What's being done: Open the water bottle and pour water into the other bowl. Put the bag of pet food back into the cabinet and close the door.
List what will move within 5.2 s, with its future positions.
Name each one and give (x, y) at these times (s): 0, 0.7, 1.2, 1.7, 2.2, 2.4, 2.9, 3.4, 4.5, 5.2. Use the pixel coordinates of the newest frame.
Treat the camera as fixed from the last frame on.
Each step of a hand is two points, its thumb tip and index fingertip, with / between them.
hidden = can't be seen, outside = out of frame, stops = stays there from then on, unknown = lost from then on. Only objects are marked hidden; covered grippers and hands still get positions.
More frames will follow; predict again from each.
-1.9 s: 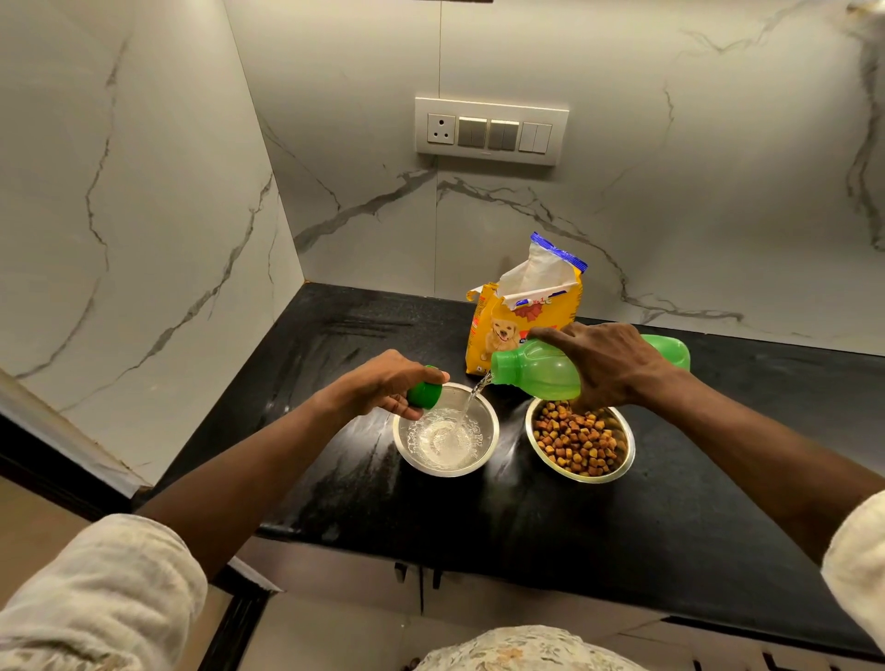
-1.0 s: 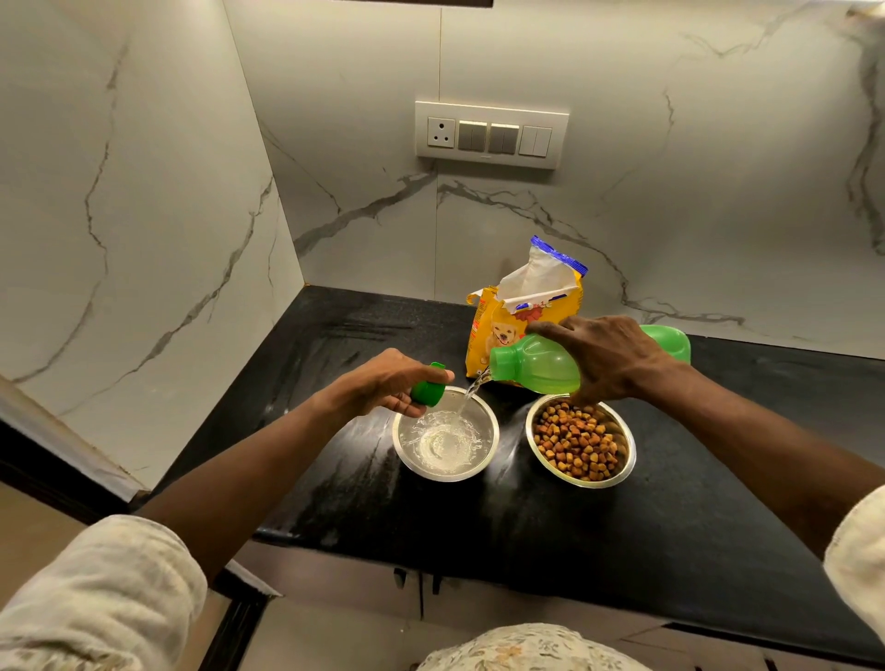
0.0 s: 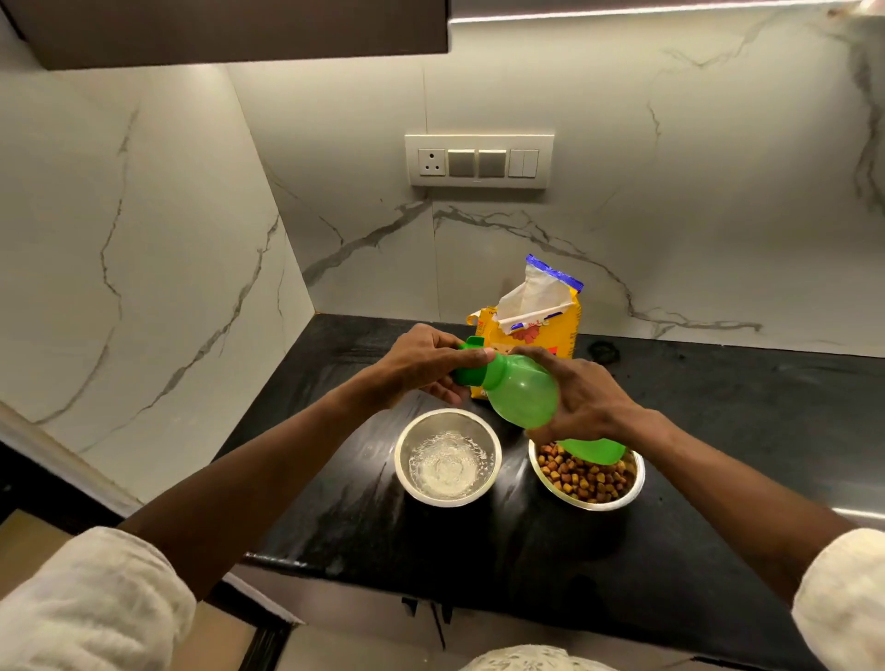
green plastic bottle: (542, 404) (592, 382) (615, 364) (622, 346) (625, 327) (620, 322) (630, 315) (621, 315) (620, 324) (620, 324)
green bottle cap: (469, 365) (551, 325) (576, 314) (600, 294) (626, 275) (617, 276) (639, 269) stops
yellow pet food bag: (528, 327) (528, 327) (528, 327) (528, 327) (528, 327) (528, 327) (528, 327) (528, 327) (537, 315) (631, 220)
left hand: (489, 357)/(478, 361) (607, 306)/(591, 305) (613, 297)/(615, 291) (642, 294)/(627, 279) (644, 283)/(659, 268) (664, 257)/(632, 253) (663, 264)/(655, 252) (629, 266)/(638, 251) (494, 308)/(485, 314) (605, 343)/(596, 292)
right hand: (526, 437)/(515, 348) (576, 397)/(585, 315) (598, 381)/(611, 300) (607, 361)/(626, 286) (614, 333)/(635, 272) (611, 327)/(630, 266) (618, 317)/(641, 276) (613, 321)/(651, 276) (589, 266)/(581, 294) (779, 43)/(726, 84)

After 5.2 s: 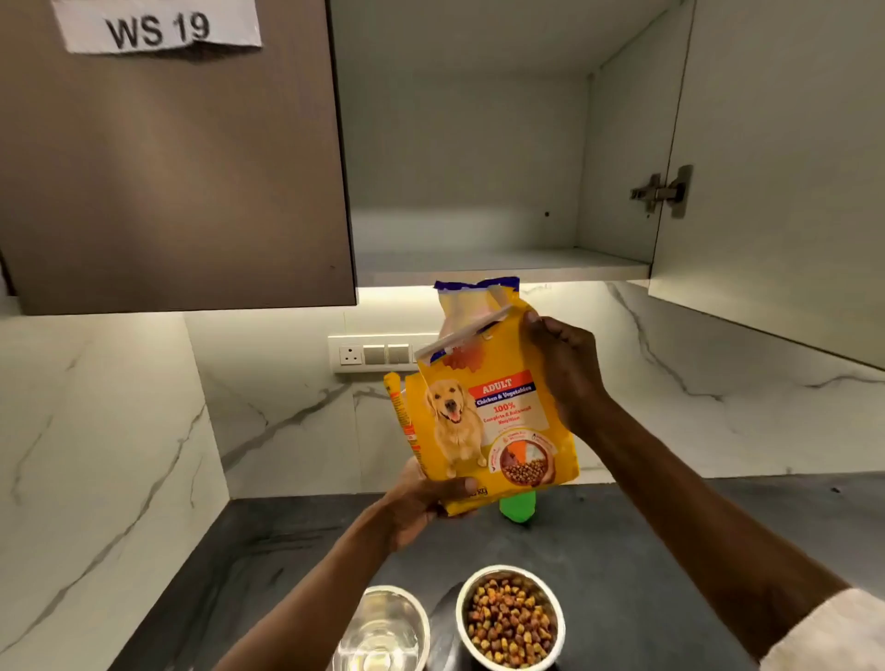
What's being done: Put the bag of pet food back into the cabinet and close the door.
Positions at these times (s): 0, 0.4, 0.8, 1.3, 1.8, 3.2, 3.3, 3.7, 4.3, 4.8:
yellow pet food bag: (484, 404) (499, 273) (517, 174) (487, 196) (491, 188) (596, 136) (596, 136) (596, 136) (596, 136) hidden
brown cabinet door with instruction sheet: (781, 173) (781, 173) (781, 173) (781, 173) (781, 173) outside outside outside outside (537, 67)
left hand: (484, 494)/(479, 453) (486, 359)/(473, 334) (475, 235)/(464, 219) (465, 219)/(453, 226) (462, 268)/(411, 222) outside outside outside (470, 347)/(450, 136) (361, 312)/(340, 177)
right hand: (532, 314)/(514, 330) (568, 201)/(555, 208) (538, 234)/(552, 217) (522, 216)/(526, 222) (528, 245)/(547, 238) outside outside outside (455, 284)/(514, 178) (379, 275)/(386, 216)

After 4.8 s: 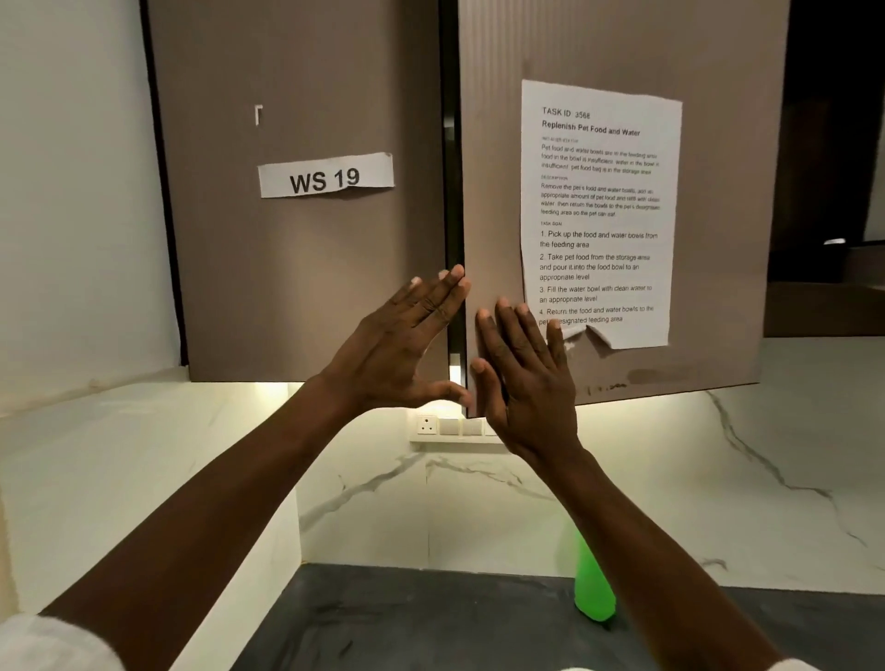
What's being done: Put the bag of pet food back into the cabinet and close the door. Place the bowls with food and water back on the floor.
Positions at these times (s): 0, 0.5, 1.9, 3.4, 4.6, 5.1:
brown cabinet door with instruction sheet: (615, 194) (612, 206) (592, 357) hidden hidden hidden
left hand: (468, 390)/(458, 282) (462, 366)/(445, 284) (426, 612)/(418, 546) outside unknown
right hand: (484, 359)/(493, 312) (476, 360)/(482, 320) (524, 597)/(517, 559) outside outside outside

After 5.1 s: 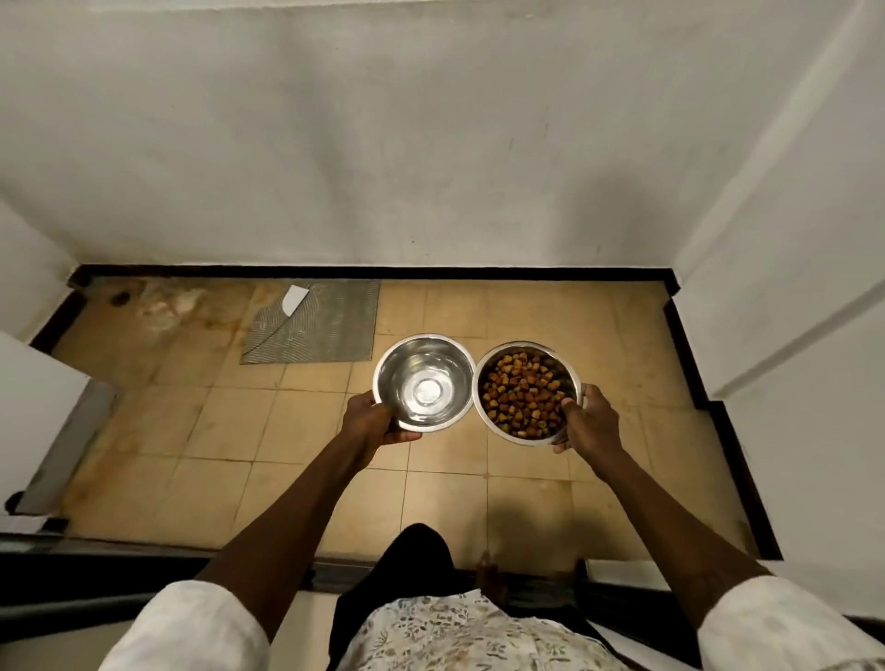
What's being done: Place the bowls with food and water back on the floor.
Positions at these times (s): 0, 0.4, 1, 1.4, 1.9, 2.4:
steel bowl of water: (425, 383) (413, 308) (419, 311) (425, 340) stops
steel bowl of kibble: (527, 393) (495, 322) (468, 321) (466, 346) stops
left hand: (405, 408)/(404, 398) (399, 340)/(398, 332) (412, 336)/(411, 330) (419, 360)/(417, 354) stops
right hand: (569, 399)/(569, 392) (526, 336)/(529, 331) (487, 337)/(492, 334) (481, 358)/(486, 354) stops

